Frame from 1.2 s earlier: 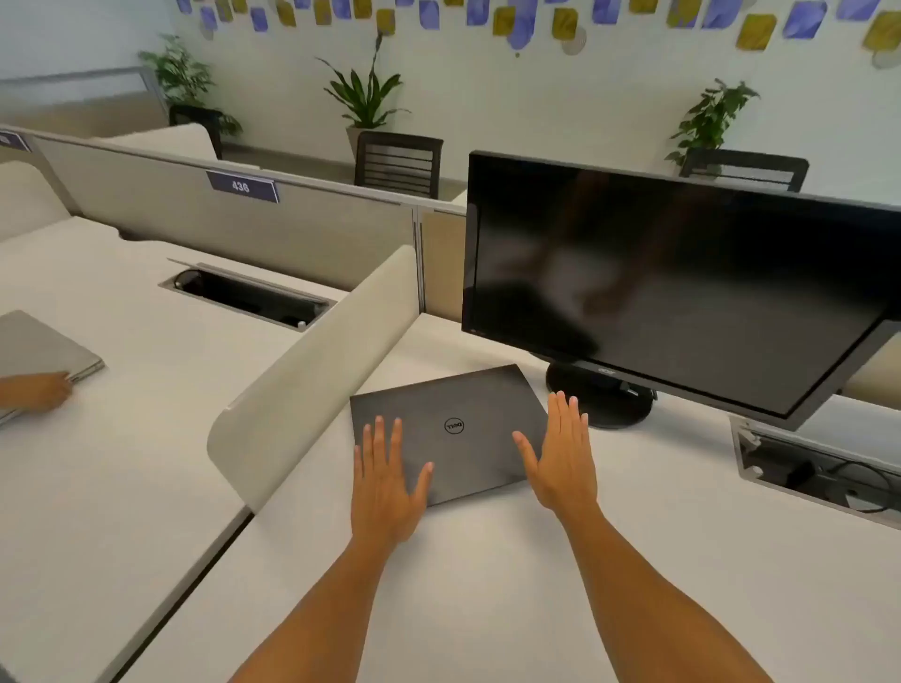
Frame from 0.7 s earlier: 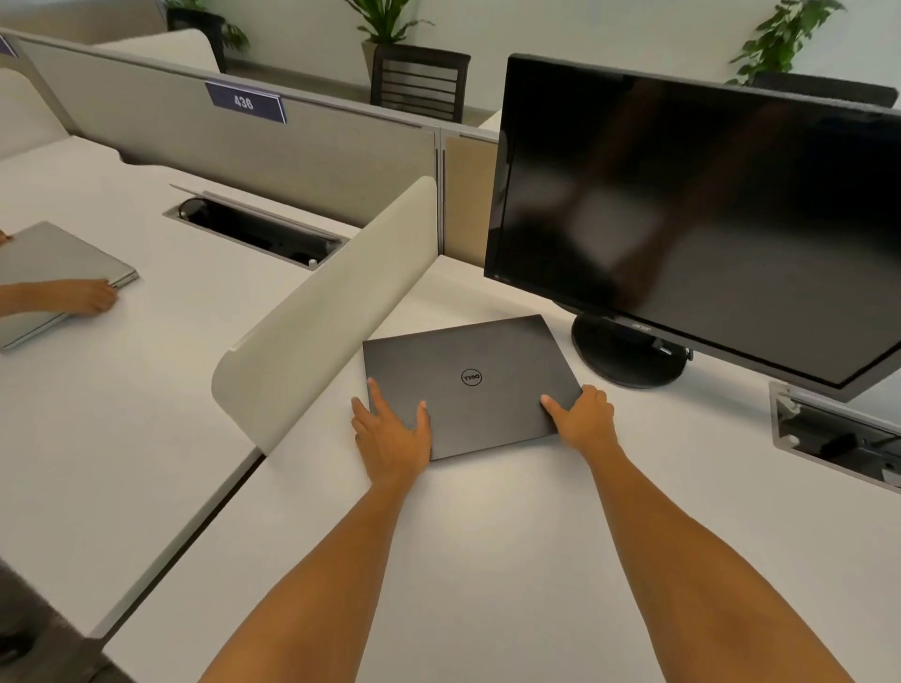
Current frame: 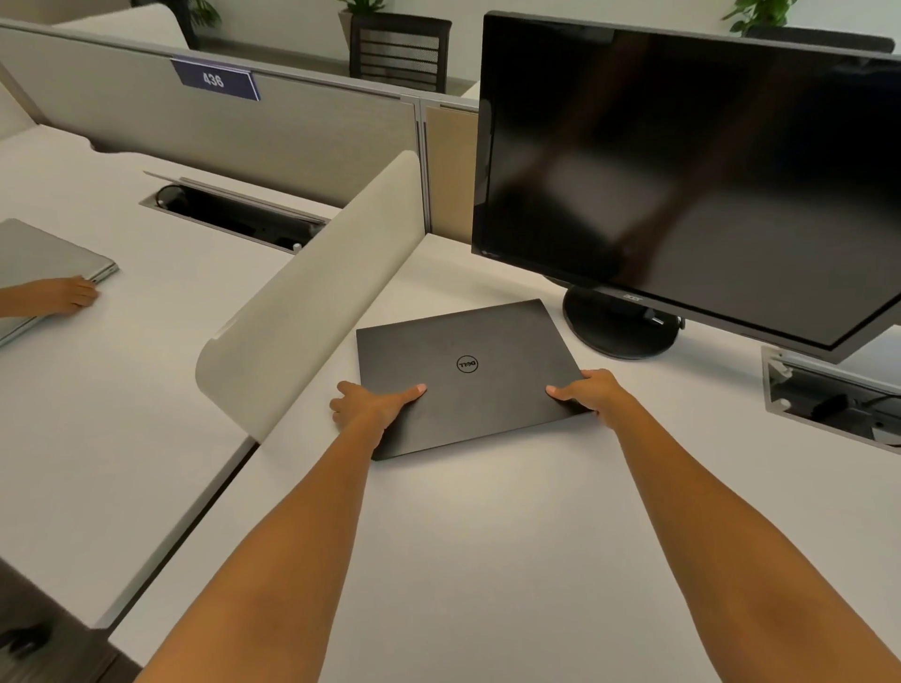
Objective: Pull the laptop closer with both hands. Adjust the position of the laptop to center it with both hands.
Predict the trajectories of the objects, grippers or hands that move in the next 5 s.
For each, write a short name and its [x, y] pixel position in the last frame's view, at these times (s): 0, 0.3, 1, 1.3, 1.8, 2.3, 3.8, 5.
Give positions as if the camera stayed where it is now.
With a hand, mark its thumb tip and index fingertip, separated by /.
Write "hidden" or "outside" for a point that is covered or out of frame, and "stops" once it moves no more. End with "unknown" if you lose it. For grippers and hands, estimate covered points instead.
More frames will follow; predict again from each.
dark gray Dell laptop: [467, 370] [485, 398] [562, 517] [587, 564] [604, 620] [604, 635] [607, 671] [606, 670]
left hand: [424, 388]/[353, 393] [439, 419]/[368, 414] [499, 523]/[427, 481] [519, 567]/[446, 506] [530, 617]/[461, 536] [530, 631]/[467, 547] [522, 642]/[477, 529] [518, 630]/[474, 527]
right hand: [544, 389]/[566, 384] [568, 426]/[580, 418] [681, 607]/[680, 581] outside/[719, 654] outside outside outside outside

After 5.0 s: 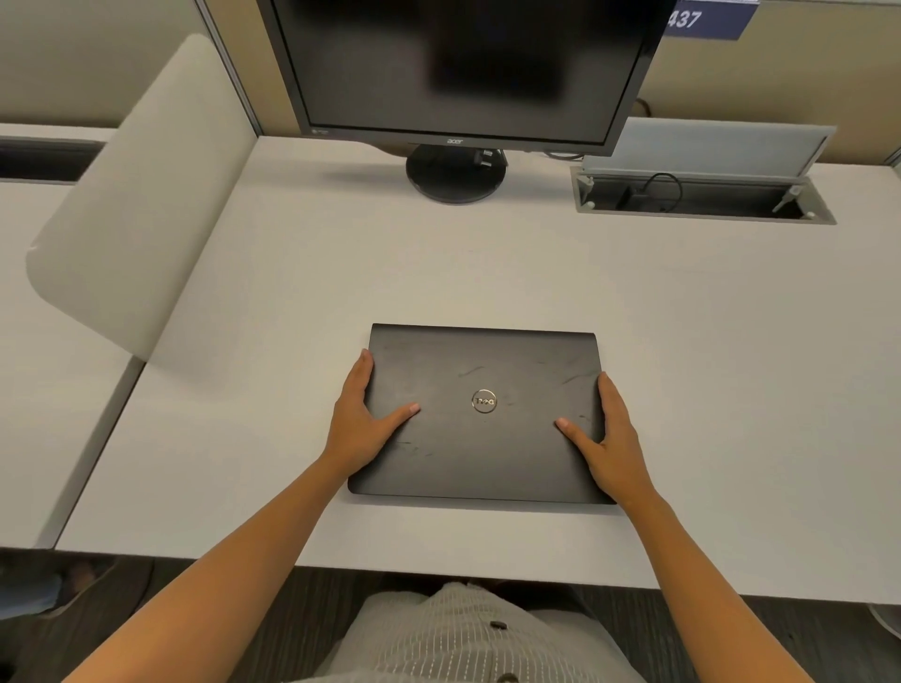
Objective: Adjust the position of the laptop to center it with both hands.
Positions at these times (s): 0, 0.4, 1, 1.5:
left hand: [415, 404]/[364, 352] [414, 403]/[363, 351] [414, 396]/[379, 350] [412, 389]/[381, 345]
right hand: [563, 419]/[602, 374] [563, 421]/[603, 376] [559, 417]/[601, 373] [561, 398]/[600, 358]

